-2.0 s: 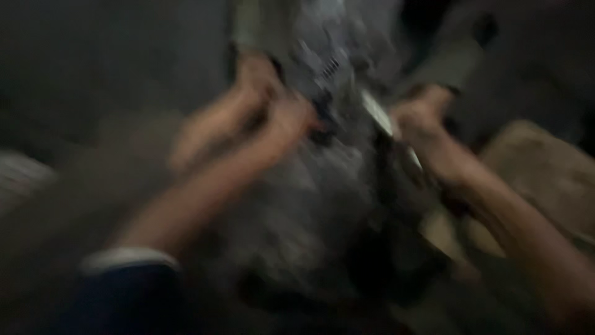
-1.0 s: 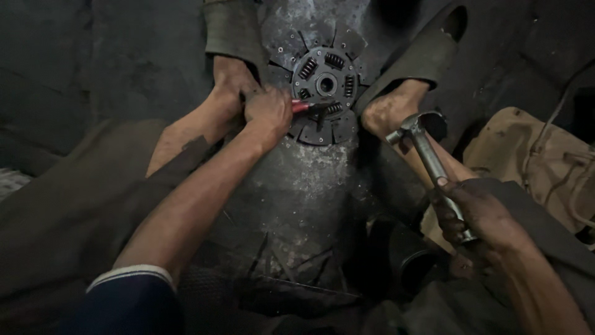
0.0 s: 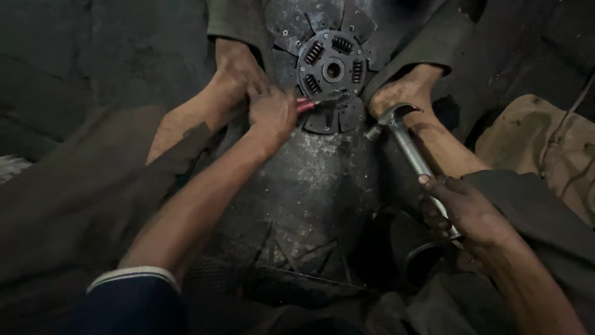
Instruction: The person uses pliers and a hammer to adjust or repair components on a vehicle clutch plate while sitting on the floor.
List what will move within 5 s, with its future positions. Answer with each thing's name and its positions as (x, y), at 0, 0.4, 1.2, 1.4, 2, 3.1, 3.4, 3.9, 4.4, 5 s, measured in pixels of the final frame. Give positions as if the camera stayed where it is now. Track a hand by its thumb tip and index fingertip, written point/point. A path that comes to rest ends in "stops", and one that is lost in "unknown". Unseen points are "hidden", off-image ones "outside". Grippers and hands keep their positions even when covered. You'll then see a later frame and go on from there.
steel claw hammer: (416, 160) (430, 158) outside outside outside (433, 312) (417, 313) (400, 277) (378, 267) (383, 256)
red-handled pliers: (306, 104) (266, 81) (216, 147) (220, 144) (224, 152) (237, 164) (264, 149) (279, 138) (278, 125) (293, 101)
thin metal punch: (332, 109) (299, 46) (222, 82) (223, 77) (225, 88) (260, 101) (300, 110) (314, 123) (304, 112) (323, 100)
left hand: (290, 104)/(285, 94) (262, 101)/(258, 101) (241, 177)/(245, 163) (247, 174)/(250, 159) (253, 178)/(256, 170) (253, 188)/(258, 181) (263, 173)/(262, 164) (270, 162)/(269, 151) (264, 133)/(263, 125) (276, 106)/(268, 97)
right hand: (422, 180)/(422, 199) (432, 178)/(434, 207) outside outside outside (429, 328)/outside outside (405, 298)/(399, 309) (381, 294)/(378, 302) (384, 277)/(382, 286)

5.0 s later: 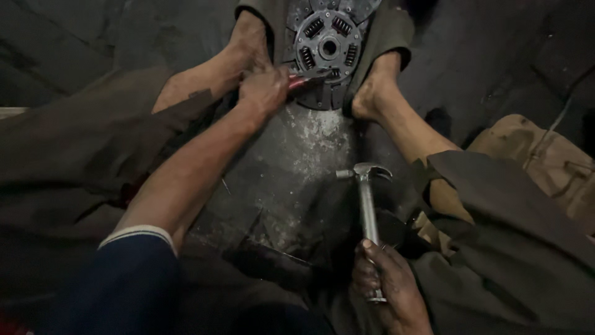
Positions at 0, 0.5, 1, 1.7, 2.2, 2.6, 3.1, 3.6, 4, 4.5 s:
steel claw hammer: (368, 221) (367, 214) (348, 77) (363, 44) (377, 12) (364, 55) (356, 41) (322, 80) (357, 42) (343, 62)
red-handled pliers: (297, 81) (302, 79) (297, 80) (297, 67) (295, 91) (296, 87) (294, 86) (289, 92) (293, 84) (290, 85)
left hand: (281, 83)/(275, 75) (290, 79)/(279, 73) (297, 82)/(279, 74) (299, 70)/(279, 63) (298, 90)/(278, 81) (288, 85)/(278, 75) (294, 87)/(275, 77) (291, 81)/(274, 70) (286, 86)/(276, 77) (293, 88)/(277, 78)
right hand: (367, 241)/(364, 251) (365, 235)/(361, 245) (348, 93)/(351, 116) (346, 59)/(352, 74) (385, 25)/(381, 54) (372, 65)/(368, 89) (335, 55)/(341, 60) (328, 79)/(343, 86) (360, 56)/(360, 84) (347, 78)/(351, 100)

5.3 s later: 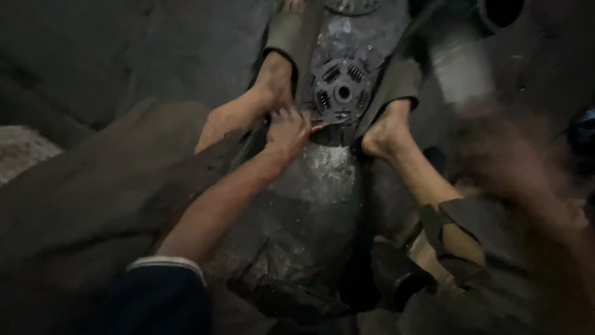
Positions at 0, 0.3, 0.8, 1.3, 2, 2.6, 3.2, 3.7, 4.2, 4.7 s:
steel claw hammer: (462, 74) (450, 91) (429, 121) (407, 134) (391, 112) (403, 111) (417, 110) (405, 128) (372, 123) (383, 121)
left hand: (319, 128)/(299, 113) (324, 118)/(303, 107) (320, 119)/(301, 112) (324, 121)/(304, 110) (324, 120)/(304, 112) (313, 123)/(306, 114) (318, 119)/(297, 113) (314, 124)/(299, 114) (308, 123)/(298, 114) (319, 123)/(302, 116)
right hand: (381, 106)/(385, 117) (367, 102)/(374, 117) (439, 135)/(428, 160) (413, 146)/(412, 168) (395, 133)/(396, 155) (371, 97)/(372, 113) (425, 128)/(418, 154) (410, 141)/(409, 163) (384, 136)/(381, 151) (377, 111)/(374, 123)

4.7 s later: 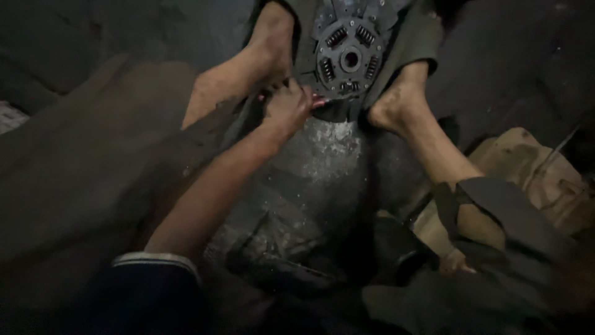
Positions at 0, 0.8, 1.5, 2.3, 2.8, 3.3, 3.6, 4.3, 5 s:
steel claw hammer: (386, 101) (410, 98) (447, 122) (489, 151) (499, 237) (468, 298) (483, 320) outside (390, 325)
red-handled pliers: (318, 100) (317, 105) (314, 105) (315, 102) (285, 84) (314, 130) (313, 148) (321, 166) (329, 152)
thin metal punch: hidden hidden hidden (345, 106) (340, 71) (394, 121) (406, 136) (414, 153) (405, 139)
left hand: (317, 104)/(299, 96) (316, 106)/(297, 97) (318, 106)/(297, 97) (296, 99)/(293, 85) (272, 110)/(265, 97) (286, 158)/(290, 139) (289, 172)/(293, 141) (286, 192)/(292, 138) (312, 180)/(304, 168)
right hand: (380, 90)/(375, 103) (421, 113)/(417, 139) (368, 69)/(371, 80) (498, 172)/(482, 198) (502, 257)/(489, 275) (475, 323)/outside outside outside (352, 235)/(351, 251)

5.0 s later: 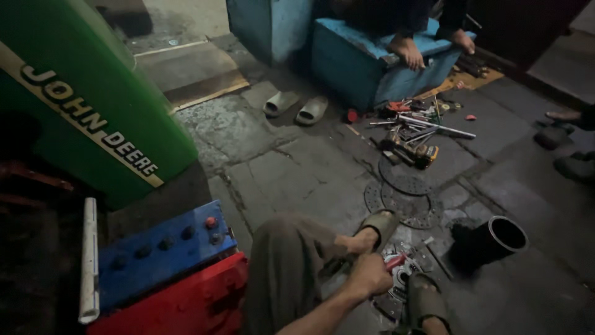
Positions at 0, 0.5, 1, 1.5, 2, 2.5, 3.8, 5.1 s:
red-handled pliers: (393, 263) (380, 240) (371, 249) (380, 260) (381, 261) (387, 251) (392, 250) (393, 252)
thin metal punch: (437, 260) (424, 233) (404, 247) (405, 269) (404, 271) (407, 260) (408, 261) (412, 262)
left hand: (382, 279)/(378, 275) (365, 255)/(362, 250) (359, 265)/(355, 261) (365, 265)/(362, 262) (364, 262)/(365, 253) (383, 251)/(375, 252) (392, 249)/(378, 245) (391, 250)/(380, 242)
right hand: (403, 276)/(403, 287) outside outside outside outside stops

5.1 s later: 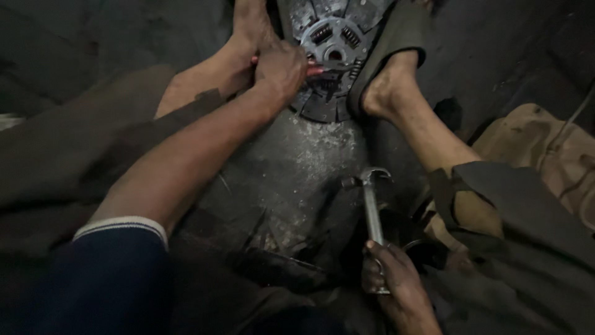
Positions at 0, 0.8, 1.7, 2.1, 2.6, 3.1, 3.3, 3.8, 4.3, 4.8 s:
steel claw hammer: (373, 220) hidden (400, 27) (383, 45) outside (389, 43) (428, 8) (367, 51) (379, 57) (391, 63)
red-handled pliers: (313, 68) (310, 76) (305, 79) (307, 80) (305, 80) (314, 73) (307, 76) (306, 78) (307, 75) (315, 84)
left hand: (310, 67)/(291, 56) (316, 78)/(292, 67) (297, 75)/(285, 73) (313, 80)/(287, 73) (310, 81)/(284, 73) (312, 78)/(292, 73) (303, 76)/(288, 73) (306, 75)/(286, 75) (309, 77)/(287, 79) (311, 77)/(289, 80)
right hand: (372, 243)/(370, 251) (377, 53)/(371, 76) (416, 39)/(409, 72) (394, 60)/(394, 84) (367, 36)/(366, 64) (386, 26)/(382, 57) (439, 24)/(426, 64) (377, 63)/(379, 90) (368, 13)/(368, 44) (416, 43)/(409, 73)

